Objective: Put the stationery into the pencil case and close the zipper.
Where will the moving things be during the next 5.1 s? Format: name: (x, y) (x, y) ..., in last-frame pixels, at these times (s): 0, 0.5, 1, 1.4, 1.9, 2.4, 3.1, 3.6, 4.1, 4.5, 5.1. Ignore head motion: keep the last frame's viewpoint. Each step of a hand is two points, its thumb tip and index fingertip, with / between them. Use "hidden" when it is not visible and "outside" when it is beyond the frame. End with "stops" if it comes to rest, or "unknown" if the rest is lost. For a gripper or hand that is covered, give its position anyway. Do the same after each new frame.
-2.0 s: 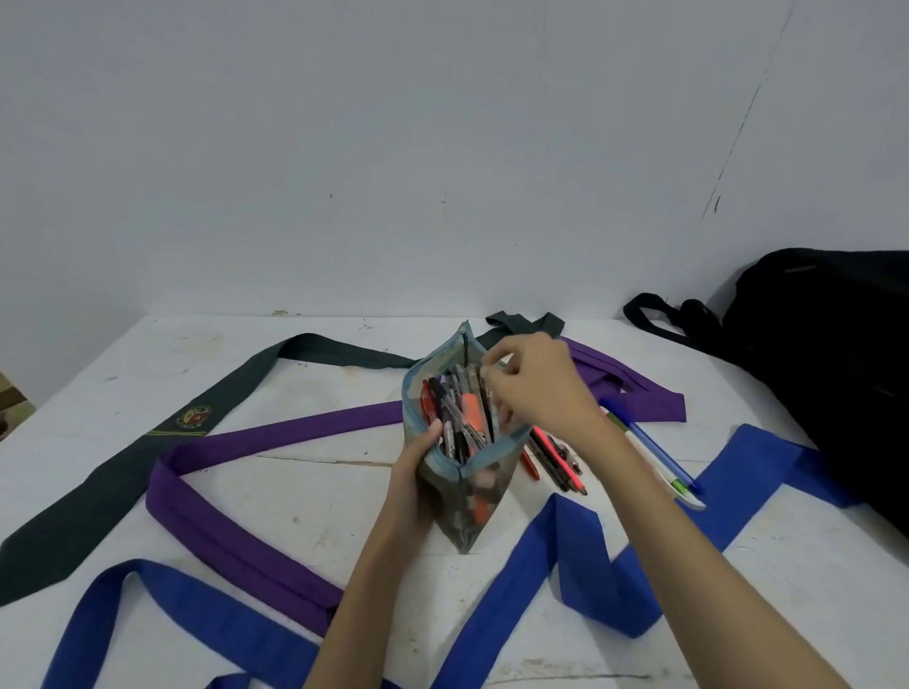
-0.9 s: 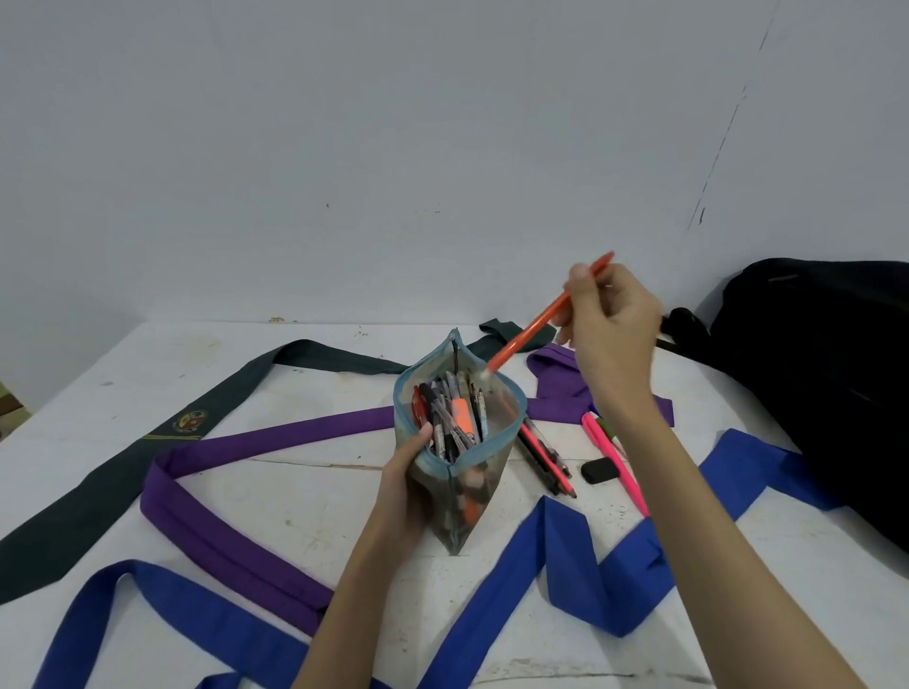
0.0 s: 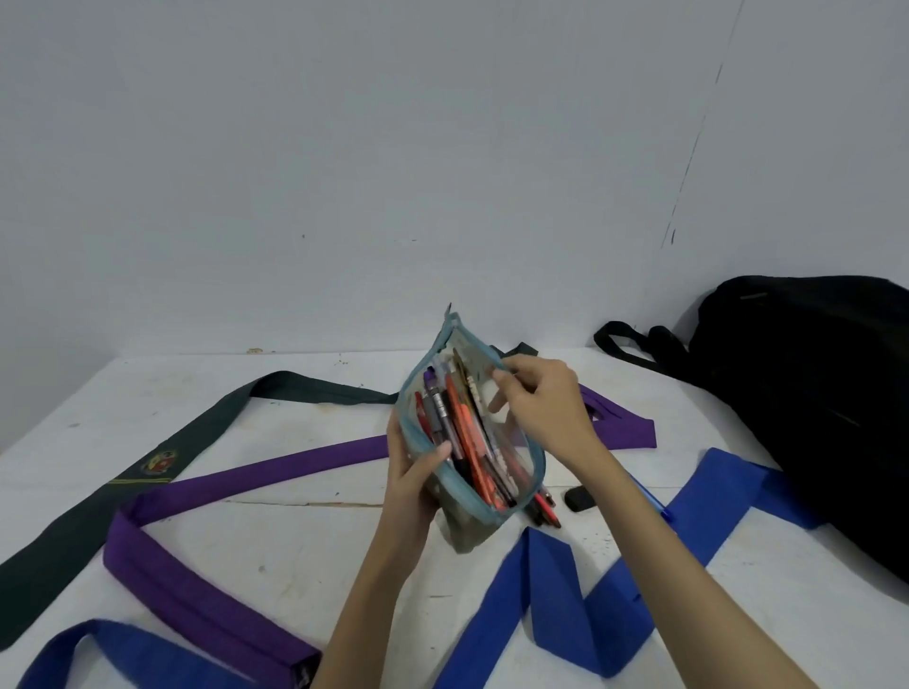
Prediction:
translucent pencil case with blue zipper: (467, 438) (449, 442) (453, 441) (458, 442) (454, 445) (449, 446) (437, 443) (442, 442) stops
neon pink pencil: (545, 509) (522, 471) (544, 401) (497, 427) (460, 409) (448, 417) stops
black pencil: (525, 499) (525, 499) (525, 499) (525, 499) (525, 499) (525, 499) (518, 445) (604, 312) (443, 326) (462, 391) (449, 403)
gray pen: hidden (519, 510) (519, 510) (519, 510) (519, 510) (519, 510) (518, 498) (543, 353) (441, 411) hidden hidden
left hand: (469, 446)/(430, 394) (441, 465)/(435, 424) (447, 468)/(433, 423) (450, 463)/(436, 417) (451, 467)/(434, 412) (439, 466)/(429, 421) (426, 461)/(419, 423) stops
right hand: (495, 368)/(482, 378) (512, 458)/(528, 465) (540, 394)/(541, 415) (488, 423)/(494, 438) (453, 415)/(479, 421) (514, 441)/(525, 451) (494, 448)/(508, 459) (544, 342)/(544, 362) (451, 375)/(465, 377) (489, 402)/(481, 408) (530, 362)/(516, 363)

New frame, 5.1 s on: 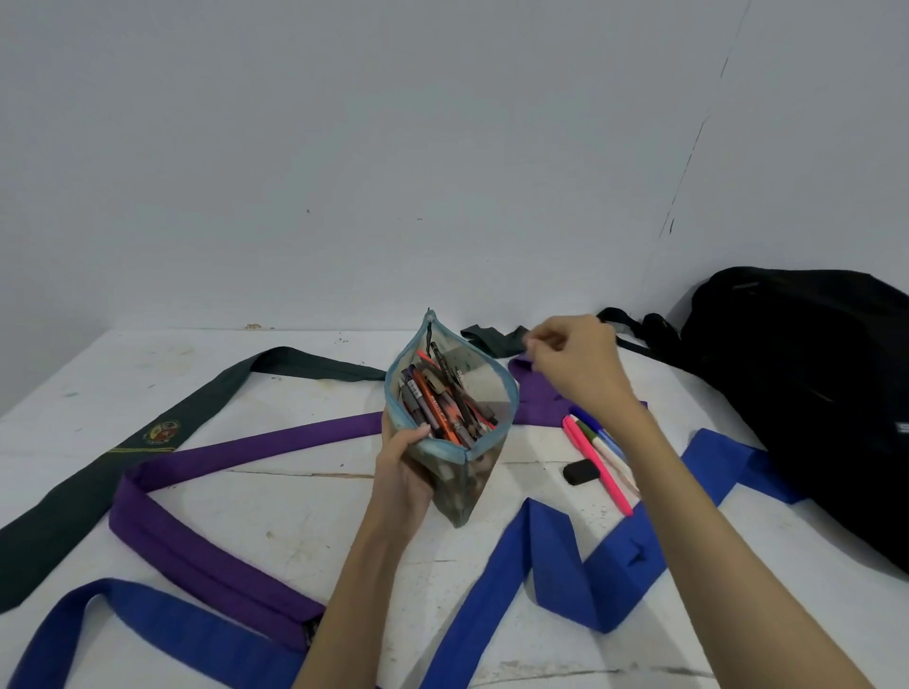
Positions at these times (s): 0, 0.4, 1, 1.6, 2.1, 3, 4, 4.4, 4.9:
translucent pencil case with blue zipper: (452, 418) (468, 415) (519, 414) (514, 423) (511, 421) (496, 418) (499, 420) stops
pair of blue and white-green pens: (604, 443) (623, 457) (650, 365) (526, 367) (503, 390) stops
pink highlighter: (598, 465) (598, 465) (598, 465) (598, 465) (598, 465) (617, 307) (529, 386) stops
black eraser: (581, 472) (581, 472) (581, 472) (581, 472) (581, 472) (581, 472) (582, 473) (593, 416) (485, 348)
left hand: (438, 433)/(427, 394) (457, 432)/(460, 397) (512, 429)/(499, 393) (507, 429)/(493, 393) (504, 431)/(490, 395) (485, 424)/(475, 398) stops
right hand: (536, 339)/(522, 340) (589, 446)/(609, 443) (624, 345)/(621, 359) (525, 344)/(528, 372) (540, 340)/(541, 356) (606, 286)/(623, 292) (567, 483)/(571, 464) (578, 412)/(587, 401) (499, 328)/(500, 325)

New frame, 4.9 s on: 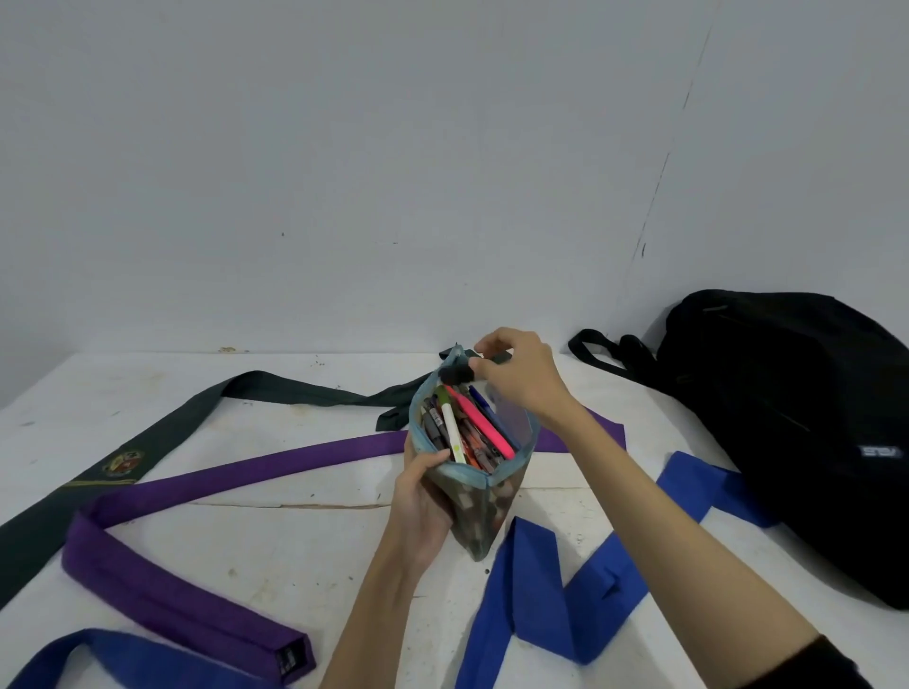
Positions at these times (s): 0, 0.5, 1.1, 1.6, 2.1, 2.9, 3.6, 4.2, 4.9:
translucent pencil case with blue zipper: (473, 452) (474, 454) (475, 452) (492, 460) (475, 456) (489, 473) (503, 475) (479, 480) (502, 487)
left hand: (457, 453)/(454, 420) (462, 455)/(456, 422) (469, 450)/(455, 416) (478, 423)/(467, 406) (522, 472)/(449, 453) (428, 454)/(418, 451) (420, 462)/(418, 459) (392, 453)/(391, 451) (501, 527)/(496, 475)
right hand: (471, 354)/(473, 350) (489, 415)/(502, 411) (503, 406)/(519, 415) (496, 416)/(505, 435) (452, 438)/(454, 437) (487, 453)/(475, 444) (414, 446)/(417, 451) (469, 445)/(482, 449) (519, 497)/(529, 452)

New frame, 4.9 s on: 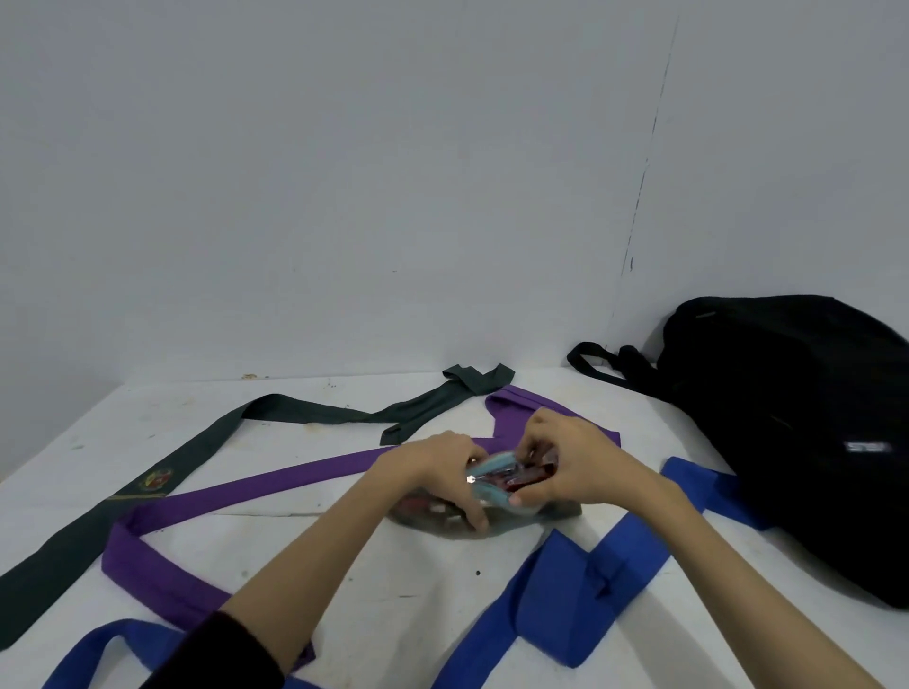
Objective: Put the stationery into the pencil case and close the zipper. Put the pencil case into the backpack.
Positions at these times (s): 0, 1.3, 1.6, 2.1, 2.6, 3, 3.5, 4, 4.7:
translucent pencil case with blue zipper: (490, 492) (480, 478) (467, 485) (477, 481) (482, 483) (506, 484) (531, 399) (747, 410) (792, 369)
black backpack: (791, 420) (791, 420) (791, 420) (791, 420) (791, 420) (791, 420) (791, 420) outside outside
left hand: (489, 529)/(488, 482) (458, 498)/(438, 478) (466, 505)/(455, 471) (466, 508)/(457, 470) (474, 510)/(464, 467) (500, 519)/(500, 461) (567, 382)/(556, 390) (770, 366)/(783, 390) (775, 323)/(763, 316)
right hand: (502, 499)/(514, 457) (448, 486)/(458, 479) (507, 485)/(512, 464) (587, 467)/(578, 451) (572, 439)/(573, 434) (546, 490)/(528, 447) (745, 370)/(777, 350) (870, 363)/(899, 367) (876, 337)/(906, 329)

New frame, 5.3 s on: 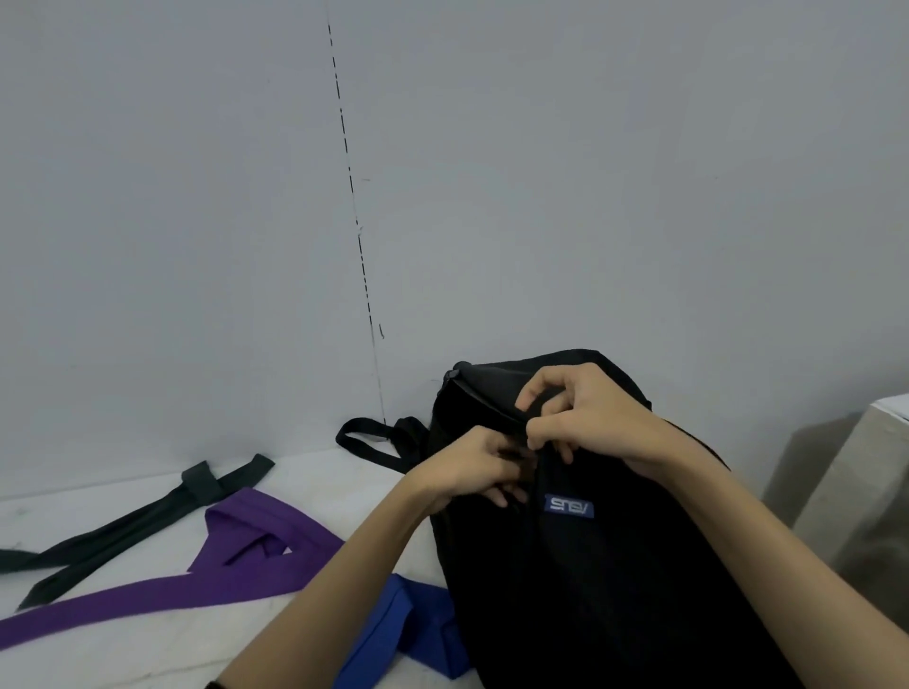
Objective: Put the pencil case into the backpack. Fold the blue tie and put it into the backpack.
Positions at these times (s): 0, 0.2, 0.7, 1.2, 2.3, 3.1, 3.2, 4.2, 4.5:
blue tie: (391, 625) (391, 625) outside (263, 616) (229, 296) (247, 266) (255, 267) (237, 253) (238, 278)
black backpack: (596, 533) (602, 608) hidden hidden hidden hidden hidden hidden hidden
left hand: (521, 472)/(536, 470) (456, 461)/(469, 461) (383, 665)/(369, 611) (217, 595)/(232, 588) outside outside outside outside outside
right hand: (531, 439)/(523, 417) (511, 473)/(505, 466) (407, 511)/(429, 528) (319, 493)/(309, 521) outside outside outside outside outside

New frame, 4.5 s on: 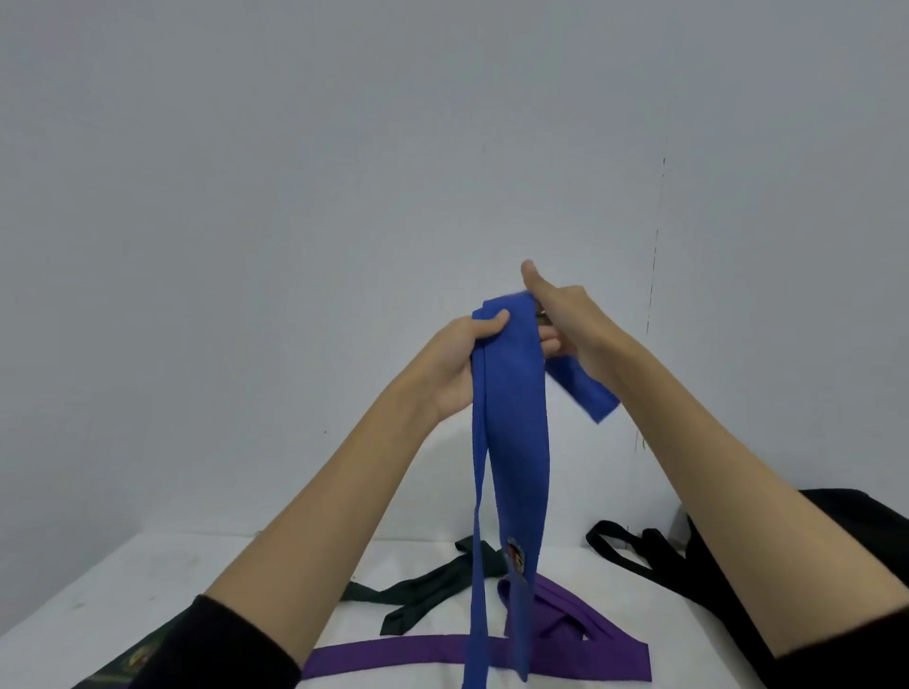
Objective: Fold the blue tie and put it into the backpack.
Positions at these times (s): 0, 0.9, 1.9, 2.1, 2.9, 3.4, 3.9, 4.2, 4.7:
blue tie: (511, 384) (479, 375) (478, 465) (486, 465) (518, 445) (503, 489) (530, 450) (528, 406) (513, 474)
left hand: (513, 317)/(543, 317) (487, 277)/(507, 254) (491, 354)/(509, 343) (492, 359)/(506, 340) (476, 364)/(500, 391) (514, 447)/(523, 433) (489, 483)/(507, 495) (470, 560)/(479, 572) (510, 433)/(511, 410)
right hand: (518, 259)/(526, 314) (484, 397)/(456, 418) (481, 430)/(503, 447) (503, 387)/(470, 417) (502, 407)/(488, 417) (489, 387)/(487, 405) (539, 346)/(532, 368) (548, 307)/(536, 321) (514, 345)/(512, 366)

